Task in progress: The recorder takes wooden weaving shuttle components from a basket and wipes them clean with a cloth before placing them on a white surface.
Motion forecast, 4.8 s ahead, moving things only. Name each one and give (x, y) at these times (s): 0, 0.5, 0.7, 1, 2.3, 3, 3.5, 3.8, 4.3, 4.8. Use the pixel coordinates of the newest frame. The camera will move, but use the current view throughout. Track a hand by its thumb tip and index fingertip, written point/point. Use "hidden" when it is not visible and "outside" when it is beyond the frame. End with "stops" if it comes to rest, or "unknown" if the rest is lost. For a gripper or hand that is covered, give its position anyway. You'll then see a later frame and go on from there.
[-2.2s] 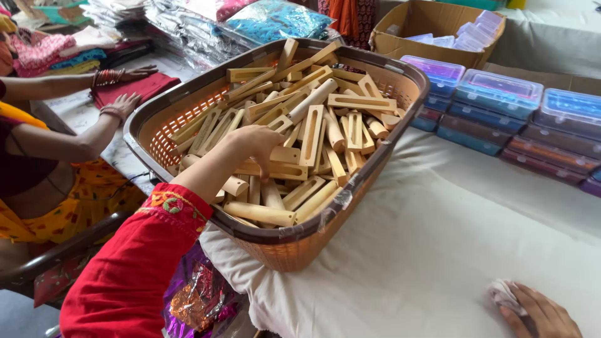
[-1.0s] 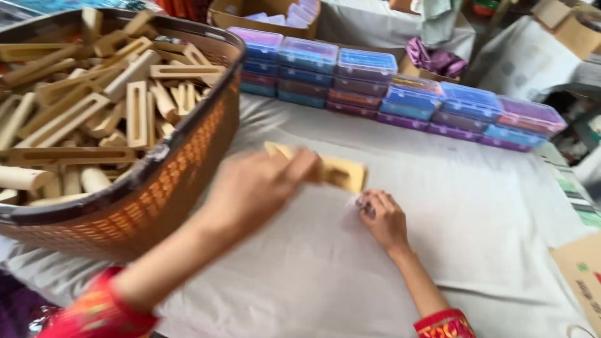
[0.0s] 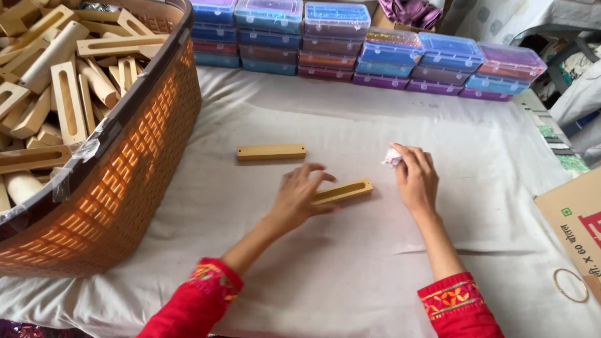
small white wiping cloth: (393, 158) (368, 177) (368, 175) (372, 177) (365, 180) (329, 194) (326, 193) (365, 177) (373, 175) (375, 173)
left hand: (338, 210)/(332, 179) (358, 194)/(356, 188) (358, 184)/(353, 180) (315, 172)/(309, 158) (324, 216)/(317, 200) (321, 211)/(312, 197) (318, 209)/(309, 197) (323, 207)/(310, 193) (320, 203)/(312, 185) (315, 199)/(308, 175)
right hand: (402, 162)/(394, 145) (373, 177)/(362, 173) (371, 177)/(362, 173) (371, 178)/(365, 172) (358, 191)/(358, 185) (328, 205)/(325, 193) (329, 210)/(319, 201) (360, 189)/(355, 179) (372, 181)/(366, 170) (372, 183)/(364, 171)

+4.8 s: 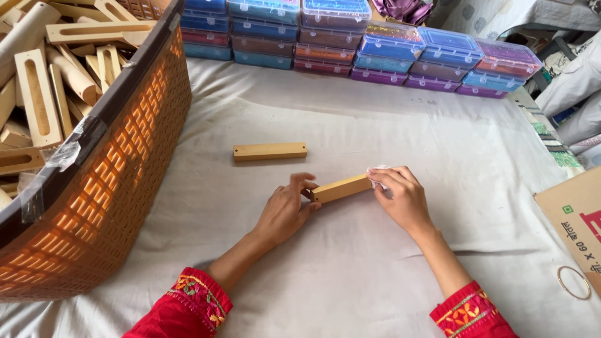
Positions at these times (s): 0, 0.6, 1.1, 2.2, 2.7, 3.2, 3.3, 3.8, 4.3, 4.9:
small white wiping cloth: (377, 177) (372, 183) (318, 196) (324, 194) (321, 199) (370, 181) (370, 180) (363, 179) (357, 175) (352, 188)
right hand: (375, 187)/(367, 175) (374, 186)/(364, 179) (335, 213)/(326, 205) (333, 210)/(318, 202) (329, 216)/(316, 208) (370, 190)/(360, 177) (373, 190)/(362, 178) (367, 189)/(361, 172) (357, 192)/(345, 179) (354, 191)/(350, 184)

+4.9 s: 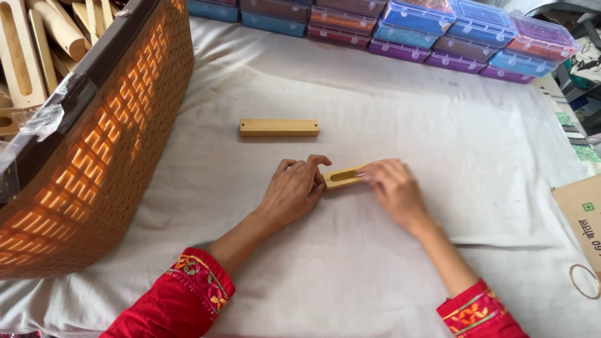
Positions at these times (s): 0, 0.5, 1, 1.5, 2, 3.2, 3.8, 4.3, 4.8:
small white wiping cloth: (368, 174) (343, 178) (346, 177) (342, 180) (351, 180) (352, 175) (380, 167) (368, 167) (370, 165)
left hand: (320, 186)/(326, 164) (329, 196)/(327, 165) (332, 199)/(325, 174) (333, 199)/(319, 182) (333, 199)/(322, 177) (330, 198)/(317, 180) stops
right hand: (371, 177)/(367, 170) (359, 184)/(356, 169) (360, 193)/(344, 176) (353, 194)/(343, 185) (353, 191)/(348, 186) (359, 190)/(352, 181) (379, 178)/(379, 156) (379, 183)/(366, 169) (381, 178)/(371, 169)

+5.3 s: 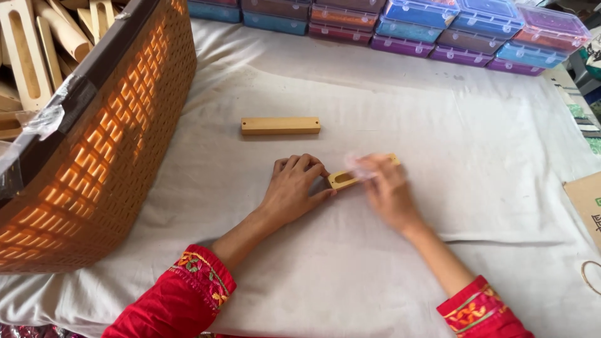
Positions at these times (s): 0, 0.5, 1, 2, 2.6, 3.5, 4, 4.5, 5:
small white wiping cloth: (357, 166) (346, 167) (357, 164) (363, 172) (326, 184) (348, 180) (348, 181) (343, 178) (339, 179)
right hand: (365, 176)/(362, 157) (358, 180)/(352, 164) (355, 186)/(350, 168) (370, 184)/(361, 175) (340, 194)/(330, 178) (356, 194)/(350, 180) (357, 188)/(348, 184) (366, 187)/(344, 176) (360, 197)/(338, 179)

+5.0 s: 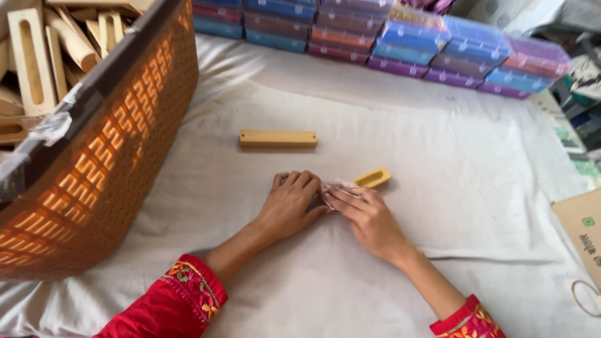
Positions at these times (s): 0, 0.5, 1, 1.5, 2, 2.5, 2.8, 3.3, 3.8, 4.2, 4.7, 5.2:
small white wiping cloth: (335, 193) (342, 183) (355, 182) (368, 173) (371, 172) (364, 175) (362, 172) (354, 176) (354, 173) (390, 184) (341, 189) (331, 196)
left hand: (327, 210)/(318, 189) (319, 199)/(320, 180) (327, 205)/(324, 174) (319, 200)/(320, 177) (316, 198)/(318, 178) (320, 200)/(320, 178) (320, 198)/(319, 178) (320, 199)/(320, 177) (318, 199)/(319, 177) (322, 195)/(319, 187) (327, 213)/(329, 178) (322, 213)/(329, 175)
right hand: (356, 212)/(334, 194) (361, 197)/(342, 180) (372, 195)/(357, 181) (376, 188)/(366, 175) (383, 192)/(370, 182) (375, 193)/(365, 181) (374, 189)/(364, 178) (371, 193)/(356, 182) (372, 189)/(354, 179) (392, 190)/(394, 175) (362, 200)/(351, 183) (342, 218)/(334, 207)

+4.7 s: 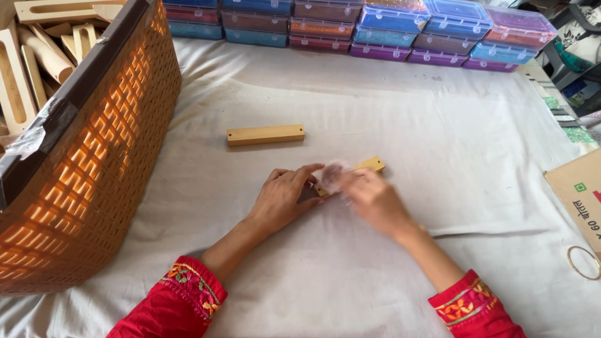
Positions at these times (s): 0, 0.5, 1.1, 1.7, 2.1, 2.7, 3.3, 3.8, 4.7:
small white wiping cloth: (334, 177) (325, 185) (327, 182) (354, 161) (334, 169) (364, 158) (359, 158) (345, 167) (373, 153)
left hand: (321, 202)/(320, 167) (317, 202)/(320, 164) (320, 201)/(320, 163) (326, 202)/(313, 182) (326, 200)/(312, 184) (323, 199)/(312, 184) (319, 192)/(313, 172) stops
right hand: (357, 185)/(344, 170) (337, 205)/(328, 195) (326, 208)/(328, 192) (354, 182)/(353, 174) (333, 199)/(334, 182) (363, 178)/(362, 169) (367, 175)/(359, 167) (361, 187)/(339, 174) (381, 171)/(369, 159)

